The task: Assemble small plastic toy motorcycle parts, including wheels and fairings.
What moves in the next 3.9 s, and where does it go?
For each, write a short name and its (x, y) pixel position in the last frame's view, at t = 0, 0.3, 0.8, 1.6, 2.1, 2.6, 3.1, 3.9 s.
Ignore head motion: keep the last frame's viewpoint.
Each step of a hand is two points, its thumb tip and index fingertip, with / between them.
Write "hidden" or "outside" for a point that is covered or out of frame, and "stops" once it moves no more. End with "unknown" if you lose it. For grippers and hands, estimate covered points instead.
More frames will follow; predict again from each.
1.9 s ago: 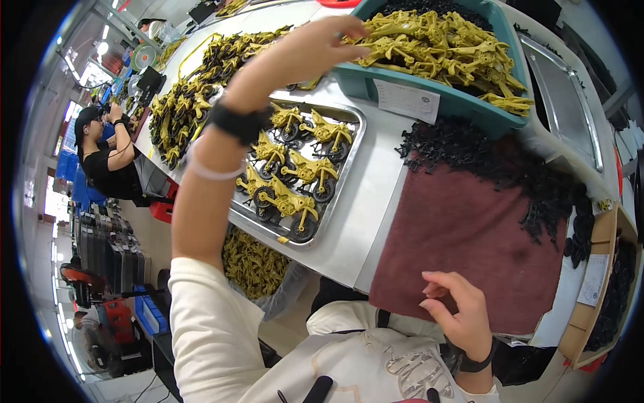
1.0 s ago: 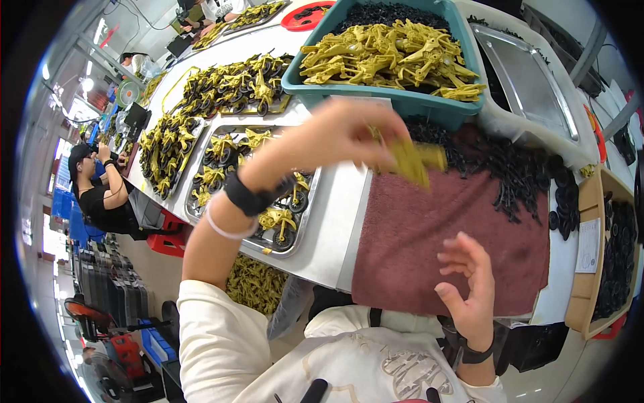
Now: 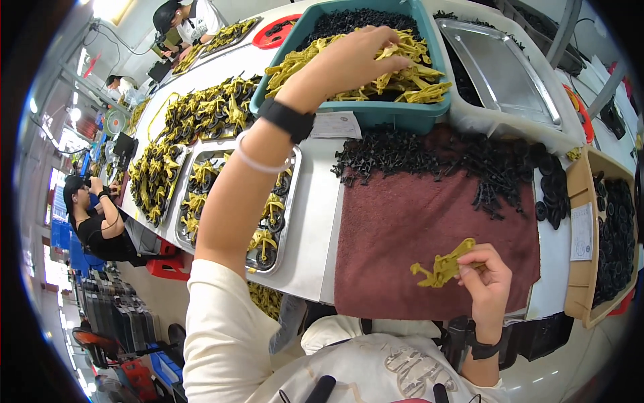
yellow motorcycle body half: (445, 266) (431, 276) (431, 271) (431, 263) stops
yellow motorcycle body half: hidden hidden (342, 50) (402, 332) (387, 338) (336, 293) (358, 292) (358, 243)
yellow motorcycle body half: hidden hidden (350, 53) (411, 328) (396, 332) (412, 294) (396, 255) (372, 283)
left hand: (414, 71)/(406, 46) (390, 67)/(376, 31) (365, 91)/(367, 36) (407, 379)/(410, 316) (403, 367)/(391, 329) (323, 313)/(355, 287) (345, 289)/(346, 274) (345, 253)/(350, 236)
right hand: (463, 267)/(462, 261) (447, 274)/(446, 258) (440, 282)/(446, 258) (401, 358)/(416, 340) (393, 359)/(402, 344) (440, 303)/(438, 294) (421, 275)/(419, 261) (414, 298)/(412, 280)

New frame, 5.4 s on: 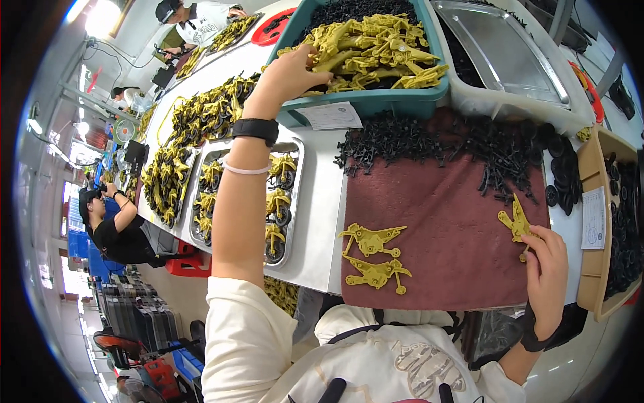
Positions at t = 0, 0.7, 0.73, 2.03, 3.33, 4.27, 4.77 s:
yellow motorcycle body half: hidden (428, 250) (430, 257) (432, 340) (451, 229) stops
yellow motorcycle body half: hidden (425, 261) (426, 269) (420, 339) (405, 268) (434, 278) (433, 278)
left hand: (331, 77)/(310, 54) (413, 186)/(424, 189) (430, 217)/(439, 220) (403, 372)/(435, 333) (381, 271)/(376, 265) (311, 81)/(286, 63) (286, 63)/(282, 61)
right hand: (532, 256)/(529, 239) (451, 296)/(478, 250) (436, 304)/(465, 257) (428, 353)/(436, 348) (453, 272)/(469, 236) (465, 274)/(474, 257) (466, 274)/(468, 265)

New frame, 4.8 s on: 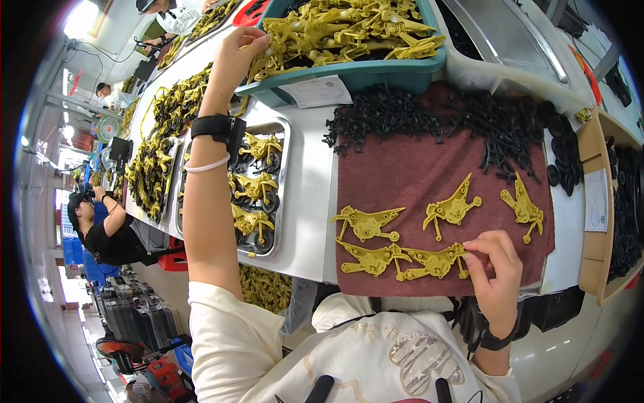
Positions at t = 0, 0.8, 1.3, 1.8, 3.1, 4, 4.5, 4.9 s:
yellow motorcycle body half: (523, 208) (523, 208) (523, 208) (523, 208) (523, 208) (519, 206) (514, 229) (523, 232)
left hand: (267, 40)/(263, 39) (272, 41)/(277, 28) (270, 55)/(269, 40) (270, 57)/(284, 36) (246, 26)/(241, 31) (239, 25)/(241, 18) (338, 46)/(327, 23) (303, 37)/(287, 21)
right hand: (469, 257)/(471, 247) (468, 263)/(469, 255) (469, 265)/(472, 257) (468, 266)/(471, 260) (470, 262)/(472, 256) (518, 247)/(529, 217) (515, 254)/(525, 235) (526, 249)/(534, 226)

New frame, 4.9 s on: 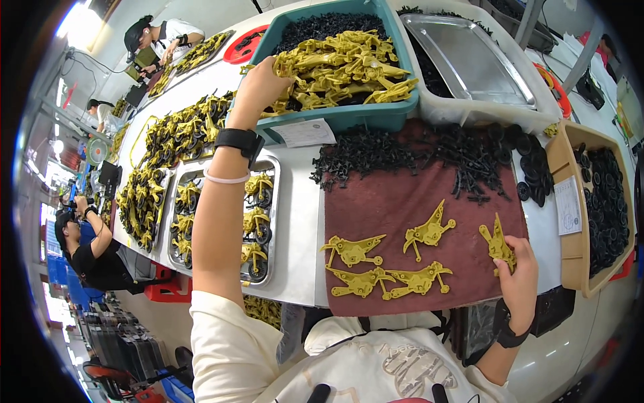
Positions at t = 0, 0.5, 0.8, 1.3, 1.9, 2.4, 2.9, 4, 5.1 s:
yellow motorcycle body half: (498, 247) (511, 241) (453, 237) hidden hidden hidden hidden hidden hidden
bunch of yellow motorcycle body parts: hidden (410, 218) (425, 242) (283, 230) (299, 234) (289, 237) (269, 225) (267, 212) (269, 217)
left hand: (293, 80)/(279, 63) (423, 261)/(430, 207) (443, 280)/(449, 231) (311, 256)/(306, 188) (319, 251)/(324, 218) (306, 249)/(311, 220) (285, 238)/(289, 210) (273, 234)/(288, 191) (273, 229)/(293, 199)
right hand: (503, 262)/(509, 240) (494, 269)/(509, 242) (424, 285)/(426, 253) (415, 64)/(408, 52) (382, 69)/(362, 48) (390, 54)/(368, 29) (354, 44)/(339, 18) (350, 39)/(345, 27) (355, 73)/(349, 64)

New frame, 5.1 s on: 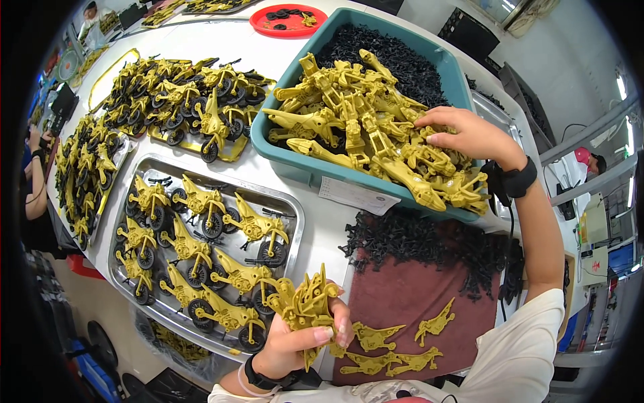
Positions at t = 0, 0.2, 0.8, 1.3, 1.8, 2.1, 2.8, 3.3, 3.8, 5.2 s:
left hand: (325, 332)/(335, 282) (319, 321)/(333, 282) (334, 329)/(344, 287) (334, 328)/(339, 290) (336, 327)/(337, 290) (335, 327)/(336, 292) (332, 325)/(338, 286) (332, 323)/(334, 288) (333, 320)/(335, 288) (328, 316)/(332, 282)
right hand: (429, 142)/(421, 124) (422, 148)/(404, 116) (442, 178)/(419, 146) (443, 130)/(434, 111) (434, 186)/(408, 139) (452, 130)/(445, 98) (458, 169)/(441, 146) (454, 161)/(446, 146) (442, 167)/(438, 154) (536, 297)/(538, 280)

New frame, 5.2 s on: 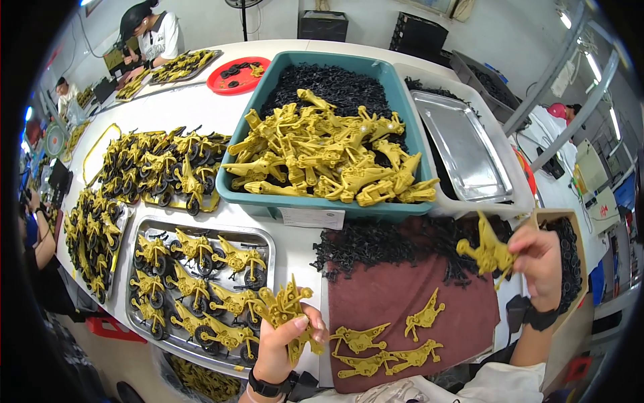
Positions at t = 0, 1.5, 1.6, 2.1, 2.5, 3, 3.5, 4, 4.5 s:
bunch of yellow motorcycle body parts: (284, 308) (301, 367) (296, 368) (352, 371) (397, 366) (418, 374) (336, 357) (288, 366) (294, 366)
yellow motorcycle body half: (490, 252) (485, 302) (485, 302) (462, 311) stops
left hand: (302, 321)/(305, 293) (305, 376)/(307, 354) (303, 376)/(305, 351) (370, 392)/(357, 337) (420, 387)/(406, 349) (423, 392)/(410, 369) (351, 366)/(348, 336) (305, 369)/(298, 346) (310, 369)/(301, 351)
right hand: (513, 265)/(512, 248) (432, 326)/(428, 309) (436, 325)/(432, 307) (461, 321)/(466, 298) (414, 380)/(414, 349) (440, 365)/(449, 349) (472, 333)/(476, 322) (494, 333)/(501, 319) (331, 204)/(320, 170)

